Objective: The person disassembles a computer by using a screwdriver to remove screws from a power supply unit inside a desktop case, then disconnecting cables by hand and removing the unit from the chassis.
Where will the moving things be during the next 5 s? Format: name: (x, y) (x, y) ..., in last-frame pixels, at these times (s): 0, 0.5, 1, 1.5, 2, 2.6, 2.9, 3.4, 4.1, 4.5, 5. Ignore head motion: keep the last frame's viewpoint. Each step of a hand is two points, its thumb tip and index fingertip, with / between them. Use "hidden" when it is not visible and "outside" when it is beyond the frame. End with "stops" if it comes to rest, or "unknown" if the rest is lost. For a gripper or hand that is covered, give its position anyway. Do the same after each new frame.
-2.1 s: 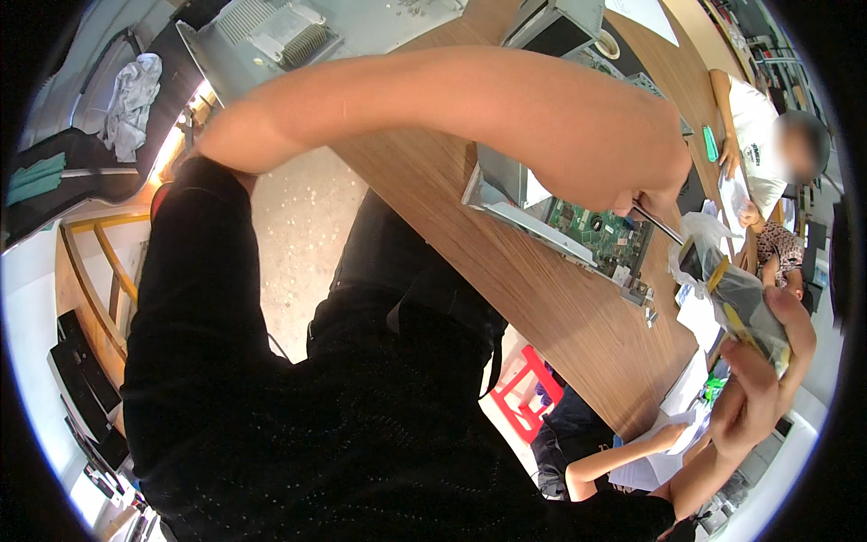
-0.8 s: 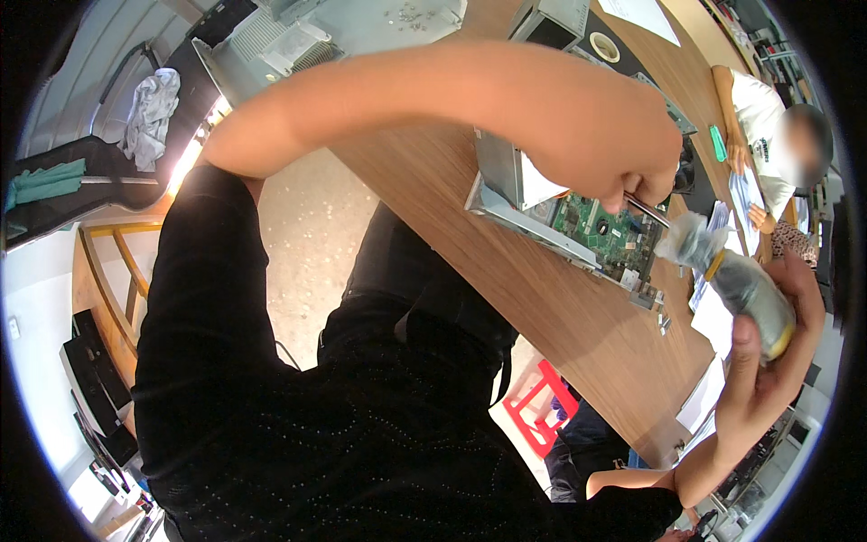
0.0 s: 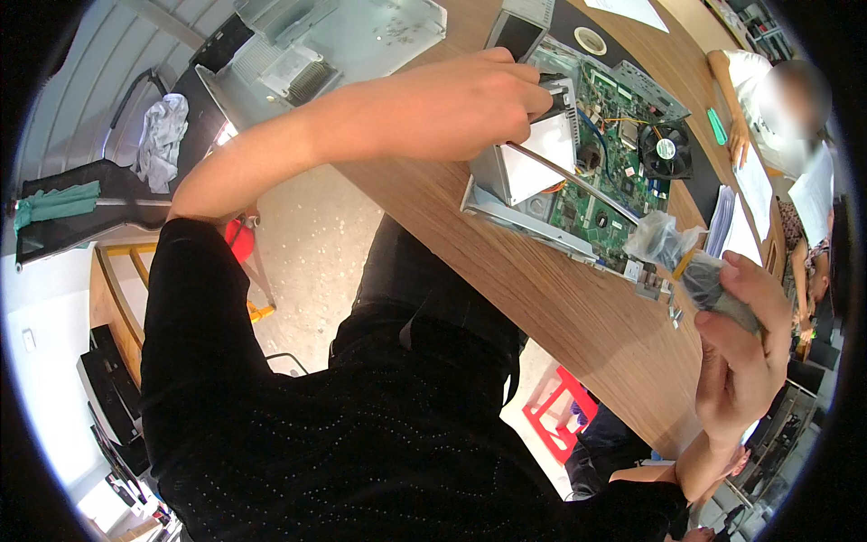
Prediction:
screwdriver with plastic-wrapped handle: (681, 262) (714, 282) (701, 250) (690, 240) (684, 234) (713, 160) (707, 151) (718, 168) (719, 170) (725, 162) (721, 169)
left hand: (496, 134)/(502, 130) (492, 145)/(505, 137) (391, 16)/(394, 15) (423, 16)/(421, 10) (552, 100)/(563, 90) (647, 146)/(656, 137) (642, 133)/(650, 131) (646, 143)/(657, 150) (648, 146)/(656, 149) (634, 137)/(645, 129) (626, 151)/(631, 127)
right hand: (696, 336)/(705, 320) (724, 337)/(738, 325) (716, 308)/(735, 287) (705, 281)/(723, 260) (702, 275)/(718, 255) (757, 171)/(762, 153) (748, 183)/(752, 155) (753, 195)/(750, 162) (777, 183)/(772, 167) (764, 194)/(770, 147) (748, 197)/(774, 137)

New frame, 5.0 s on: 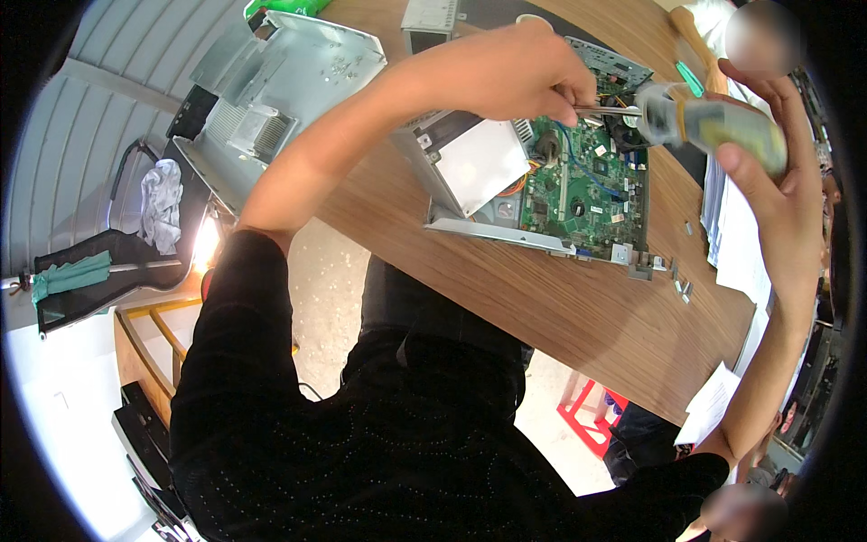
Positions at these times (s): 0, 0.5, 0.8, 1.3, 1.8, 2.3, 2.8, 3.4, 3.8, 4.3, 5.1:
screwdriver with plastic-wrapped handle: (681, 119) (681, 128) (647, 125) (686, 287) (652, 271) (626, 261) (598, 223) hidden hidden hidden hidden
metal power supply unit: (469, 157) (469, 157) (469, 157) (469, 157) (469, 157) (469, 157) (469, 157) (469, 157) (469, 147) (471, 145) (506, 159)
left hand: (575, 131)/(577, 104) (567, 105)/(570, 78) (570, 101)/(564, 83) (511, 113)/(506, 103) (491, 105)/(493, 96) (335, 88)/(330, 86) (329, 100)/(327, 89) (412, 165)/(399, 122) (449, 168)/(424, 125) (461, 177)/(424, 124) (493, 215)/(463, 127)
right hand: (716, 142)/(731, 63) (715, 133)/(738, 59) (686, 141)/(698, 86) (656, 310)/(654, 293) (629, 297)/(626, 281) (602, 287)/(631, 274) (610, 263)/(638, 237) (505, 195)/(523, 111) (473, 198)/(497, 120) (474, 203)/(510, 146) (552, 179)/(553, 126)

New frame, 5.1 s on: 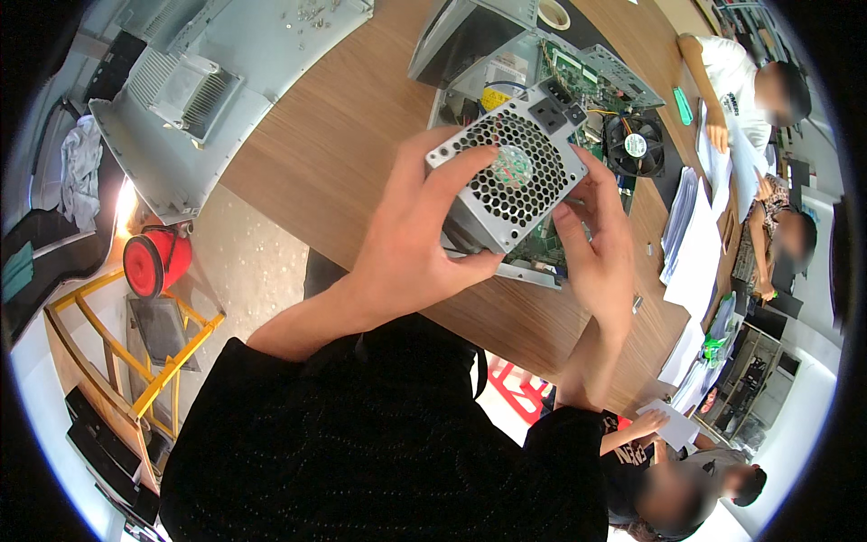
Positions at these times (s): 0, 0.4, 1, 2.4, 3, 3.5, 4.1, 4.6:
metal power supply unit: (509, 173) (569, 171) (574, 199) (607, 238) (600, 229) (601, 223) stops
white plastic insulating sheet: hidden hidden hidden (598, 237) (567, 252) (574, 261) (570, 261) (572, 274)
left hand: (491, 243)/(490, 146) (597, 249)/(617, 149) (562, 265)/(573, 156) (560, 198)/(565, 148) (585, 242)/(544, 157) (564, 244)/(541, 167) (559, 247)/(549, 166) (539, 252)/(571, 189)
right hand: (554, 206)/(569, 149) (623, 212)/(591, 175) (667, 176)/(628, 147) (639, 258)/(653, 198) (611, 287)/(644, 208) (613, 267)/(649, 184) (616, 261)/(649, 175) (611, 252)/(639, 173)

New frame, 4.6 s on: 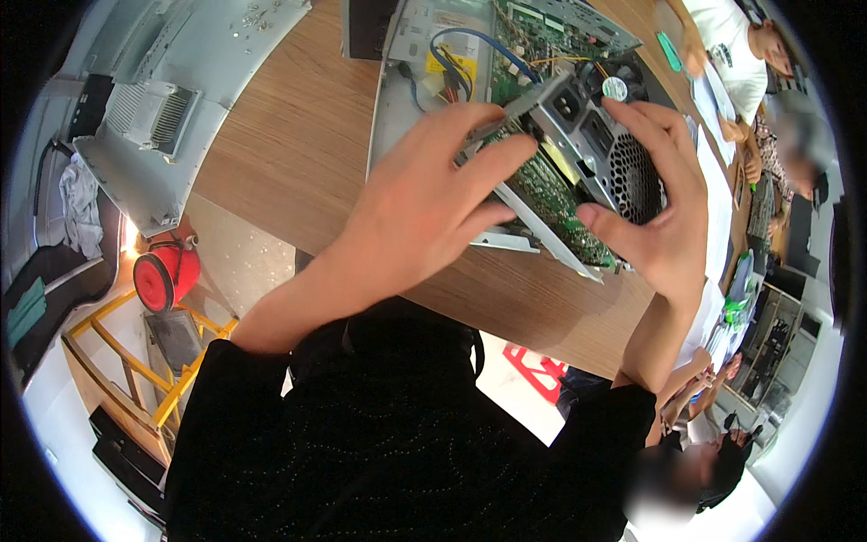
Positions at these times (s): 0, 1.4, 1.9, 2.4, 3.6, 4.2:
metal power supply unit: (576, 169) (582, 175) (574, 161) (569, 162) (543, 174) (532, 164)
black power supply cooling fan: hidden (627, 172) (609, 159) (605, 152) (600, 161) (593, 147)
white plastic insulating sheet: (545, 236) (557, 260) hidden hidden (478, 206) (484, 207)
left hand: (507, 215)/(525, 136) (458, 212)/(479, 205) (516, 221)/(550, 199) (515, 232)/(539, 216) (546, 149)/(551, 148) (525, 136)/(536, 126)
right hand: (594, 207)/(610, 109) (608, 151)/(589, 77) (604, 126)/(579, 78) (598, 112)/(561, 74) (599, 87)/(568, 74) (599, 150)/(604, 122)

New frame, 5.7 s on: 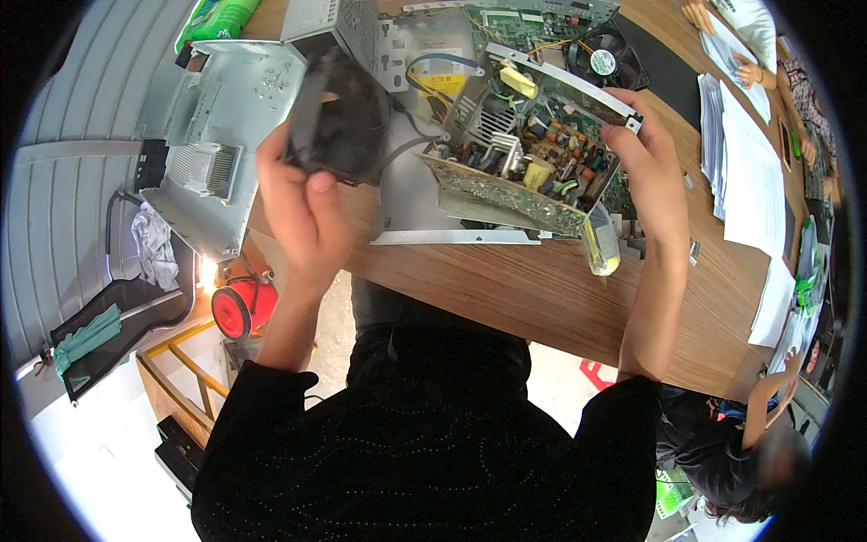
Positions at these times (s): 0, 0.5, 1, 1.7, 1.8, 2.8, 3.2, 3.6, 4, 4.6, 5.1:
metal power supply unit: (531, 142) (559, 162) (581, 139) (563, 122) (553, 106) (524, 78) (537, 72) (486, 49) (476, 44) (482, 100) (413, 136)
black power supply cooling fan: (339, 122) (380, 152) (437, 194) (391, 129) (391, 129) (391, 129) (391, 129) (391, 129) (391, 129) hidden hidden
white plastic insulating sheet: (488, 213) hidden hidden hidden hidden (519, 211) stops
left hand: (329, 172)/(315, 131) (378, 175)/(365, 170) (460, 201)/(452, 174) (571, 204)/(609, 167) (557, 174)/(611, 125) (496, 126)/(544, 17) (532, 62)/outside (515, 24)/outside (477, 39)/outside (457, 197)/(425, 99) (381, 212)/(366, 174)
right hand: (607, 125)/(601, 101) (635, 160)/(622, 109) (649, 119)/(641, 78) (627, 93)/(615, 70) (597, 45)/(583, 37) outside/(528, 32) (537, 6)/(539, 39) (590, 29)/(578, 50) (568, 69)/(566, 42) (552, 78)/(536, 40) (481, 88)/(450, 9)

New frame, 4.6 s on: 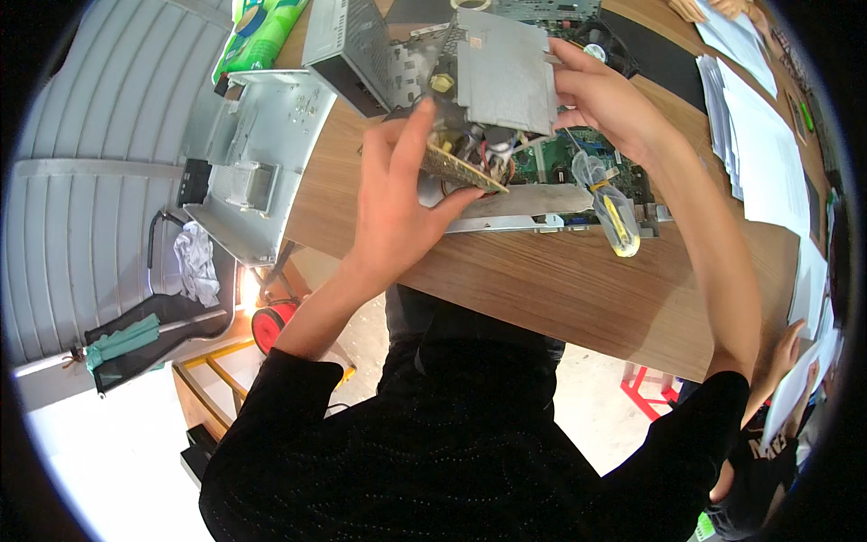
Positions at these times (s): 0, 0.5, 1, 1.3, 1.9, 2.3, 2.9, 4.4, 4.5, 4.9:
metal power supply unit: (481, 102) (420, 135) (402, 120) (394, 131) hidden hidden hidden (375, 190) (362, 185) (350, 182)
left hand: (470, 193)/(423, 100) (403, 212)/(385, 175) (362, 178)/(347, 159) (361, 175)/(343, 160) unknown
right hand: (542, 75)/(528, 46) (464, 83)/(433, 24) (531, 119)/(518, 88) (531, 142)/(523, 106) (508, 115)/(481, 94) (522, 121)/(505, 113) (511, 123)/(517, 127) (511, 73)/(511, 66) (530, 85)/(526, 80) (527, 116)/(528, 117)

